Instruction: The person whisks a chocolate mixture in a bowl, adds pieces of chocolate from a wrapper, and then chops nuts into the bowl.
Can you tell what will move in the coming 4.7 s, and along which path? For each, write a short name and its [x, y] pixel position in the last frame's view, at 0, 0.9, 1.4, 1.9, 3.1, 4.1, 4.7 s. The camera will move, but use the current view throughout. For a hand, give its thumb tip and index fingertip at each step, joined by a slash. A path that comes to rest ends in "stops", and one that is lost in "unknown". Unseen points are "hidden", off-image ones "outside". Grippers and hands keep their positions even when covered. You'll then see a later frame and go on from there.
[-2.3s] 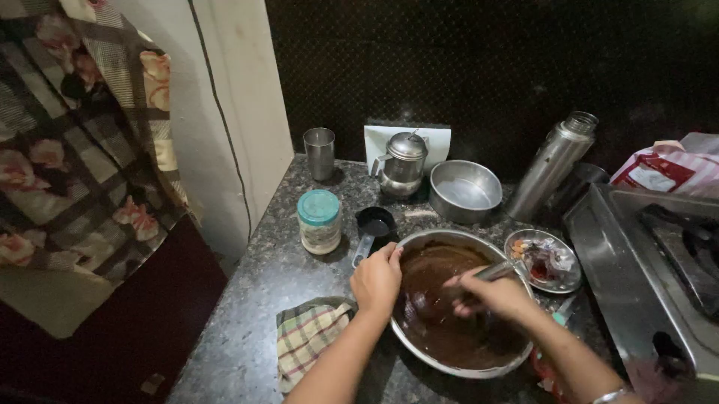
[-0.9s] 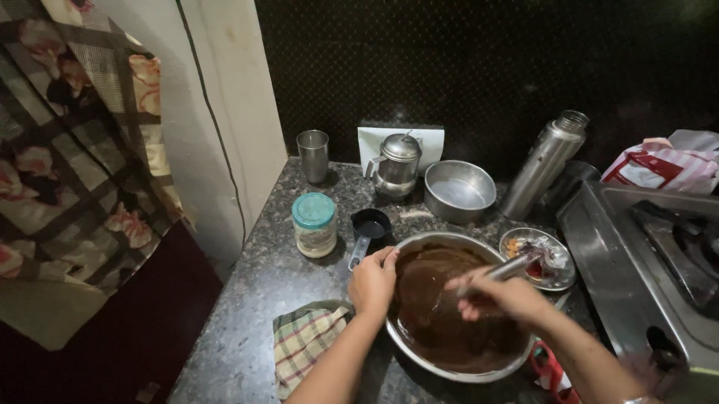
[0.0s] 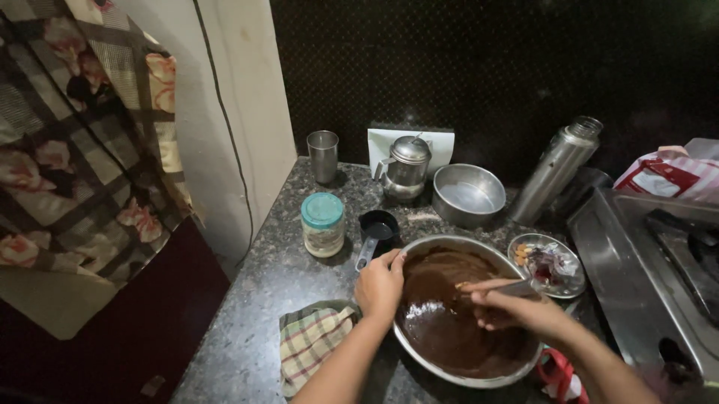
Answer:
large steel mixing bowl: [467, 310] [461, 312] [448, 294] [448, 296] [453, 298] [453, 299] [458, 303]
steel wire whisk: [485, 295] [450, 292] [439, 303] [476, 304] [457, 317] [454, 315] [522, 287]
left hand: [401, 254]/[398, 251] [407, 245]/[402, 244] [396, 232]/[390, 230] [394, 233]/[390, 233] [397, 235]/[393, 236] [389, 246]/[386, 246] [394, 248]/[388, 246]
right hand: [482, 286]/[468, 285] [480, 312]/[437, 283] [440, 309]/[428, 291] [489, 323]/[471, 293] [462, 329]/[450, 303] [455, 326]/[441, 311] [512, 315]/[502, 312]

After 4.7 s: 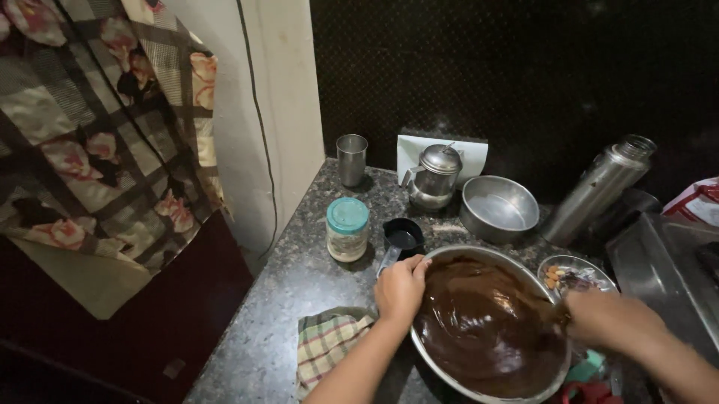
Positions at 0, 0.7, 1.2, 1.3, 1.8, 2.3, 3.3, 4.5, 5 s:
large steel mixing bowl: [490, 323] [489, 326] [484, 327] [485, 328] [488, 330] [475, 318] [487, 314] stops
steel wire whisk: [562, 314] [480, 341] [518, 366] [559, 335] [504, 298] [466, 314] [480, 310] [537, 301] [516, 287]
left hand: [426, 260]/[420, 257] [428, 259]/[423, 257] [426, 258]/[422, 257] [427, 258]/[423, 256] [432, 259]/[426, 255] [424, 244]/[417, 243] [452, 238]/[444, 237] [451, 238]/[447, 237] [445, 241]/[443, 237]
right hand: [548, 342]/[537, 337] [487, 358]/[472, 341] [530, 380]/[514, 362] [542, 353]/[539, 347] [533, 328]/[523, 310] [498, 350]/[454, 304] [483, 320]/[480, 301] [541, 317]/[536, 299] [513, 303]/[514, 279]

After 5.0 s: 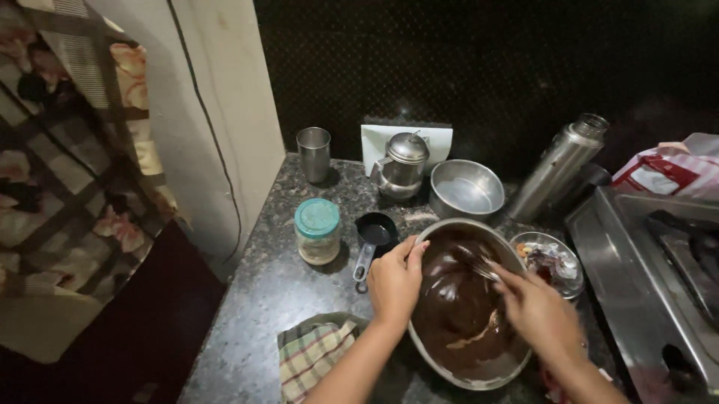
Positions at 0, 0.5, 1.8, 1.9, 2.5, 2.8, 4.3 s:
steel wire whisk: [493, 276] [464, 289] [535, 261] [541, 255] [517, 274] [495, 305] [484, 314]
black measuring cup: [374, 231] [374, 231] [374, 231] [374, 231] [380, 241] [381, 241] [434, 248]
left hand: [422, 242]/[419, 238] [429, 240]/[424, 237] [385, 266]/[369, 255] [384, 267]/[367, 255] [374, 273]/[352, 253] [372, 272]/[351, 254] [399, 272]/[394, 263]
right hand: [492, 293]/[490, 268] [474, 305]/[461, 272] [560, 290]/[547, 256] [562, 284]/[552, 253] [519, 309]/[515, 281] [504, 334]/[487, 308] [494, 326]/[487, 304]

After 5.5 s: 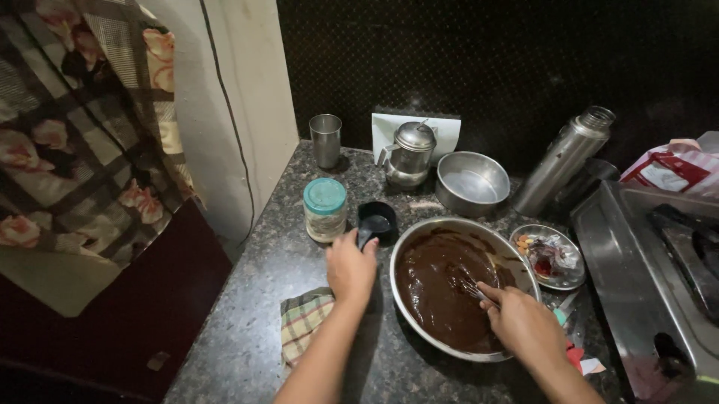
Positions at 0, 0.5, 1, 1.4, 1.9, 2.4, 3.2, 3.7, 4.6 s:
steel wire whisk: [477, 292] [506, 309] [512, 280] [523, 301] [532, 289] [528, 280] [457, 291] [455, 283] [530, 238]
left hand: [372, 241]/[353, 230] [402, 247]/[400, 240] [405, 244]/[404, 235] [404, 244]/[402, 235] [404, 244]/[403, 235] [402, 241]/[401, 233] stops
right hand: [485, 304]/[481, 285] [506, 332]/[492, 314] [514, 295]/[527, 294] [522, 325]/[508, 317] [537, 311]/[527, 308] [510, 314]/[532, 296] [463, 298]/[447, 283] [458, 290]/[444, 273] [551, 260]/[540, 245]

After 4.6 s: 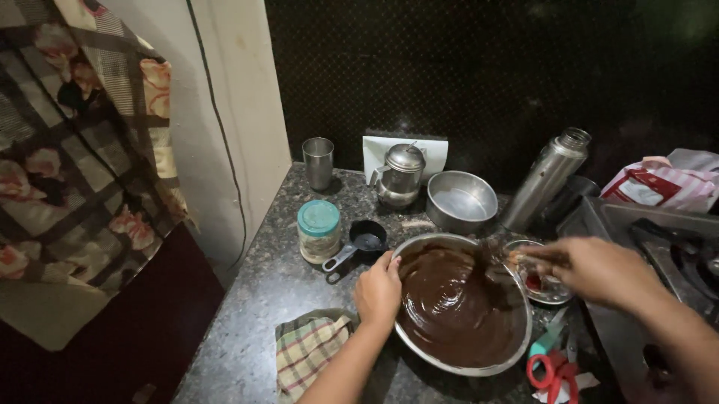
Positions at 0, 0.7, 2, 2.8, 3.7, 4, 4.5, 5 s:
steel wire whisk: [515, 258] [496, 257] [495, 288] stops
crumpled foil wrapper: [546, 282] hidden [536, 260] [480, 248] [450, 241] [490, 245] [443, 236] [418, 236]
left hand: [396, 259]/[393, 253] [386, 249]/[381, 244] [444, 219]/[437, 204] [481, 246]/[485, 240] [447, 239]/[452, 238] [481, 261]/[479, 236] [432, 233]/[433, 227] [406, 233]/[408, 230]
right hand: [538, 276]/[527, 262] [508, 269]/[503, 249] [536, 269]/[546, 256] [490, 248]/[482, 239] [461, 271]/[468, 245] [488, 270]/[478, 258] [479, 271]/[474, 261] [471, 284]/[456, 278]

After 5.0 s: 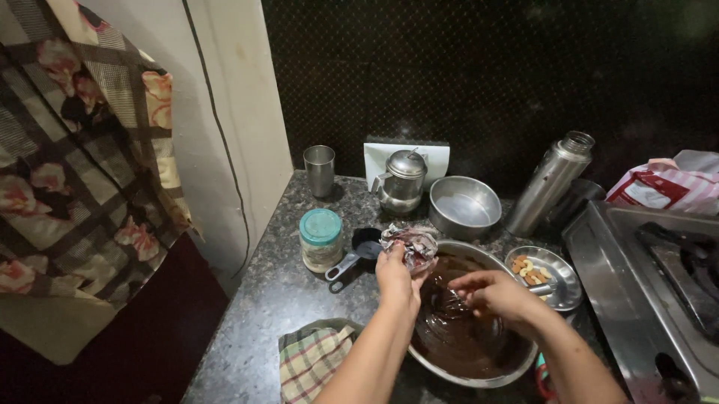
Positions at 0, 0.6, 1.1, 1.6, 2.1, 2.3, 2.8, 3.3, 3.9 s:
crumpled foil wrapper: [410, 246] [412, 248] [416, 248] [418, 245] [426, 249] [439, 252] [461, 244] [502, 256] [551, 275]
left hand: [399, 243]/[401, 239] [401, 247]/[405, 239] [415, 251]/[413, 237] [431, 266]/[414, 239] [438, 270]/[425, 245] [440, 267]/[436, 249] [451, 229]/[465, 238] [480, 236]/[488, 230] [484, 241]/[492, 241]
right hand: [465, 293]/[451, 288] [481, 250]/[472, 245] [493, 250]/[480, 238] [479, 269]/[468, 258] [464, 263]/[463, 244] [449, 302]/[447, 222] [461, 261]/[458, 248] [496, 262]/[492, 237] [555, 275]/[550, 265]

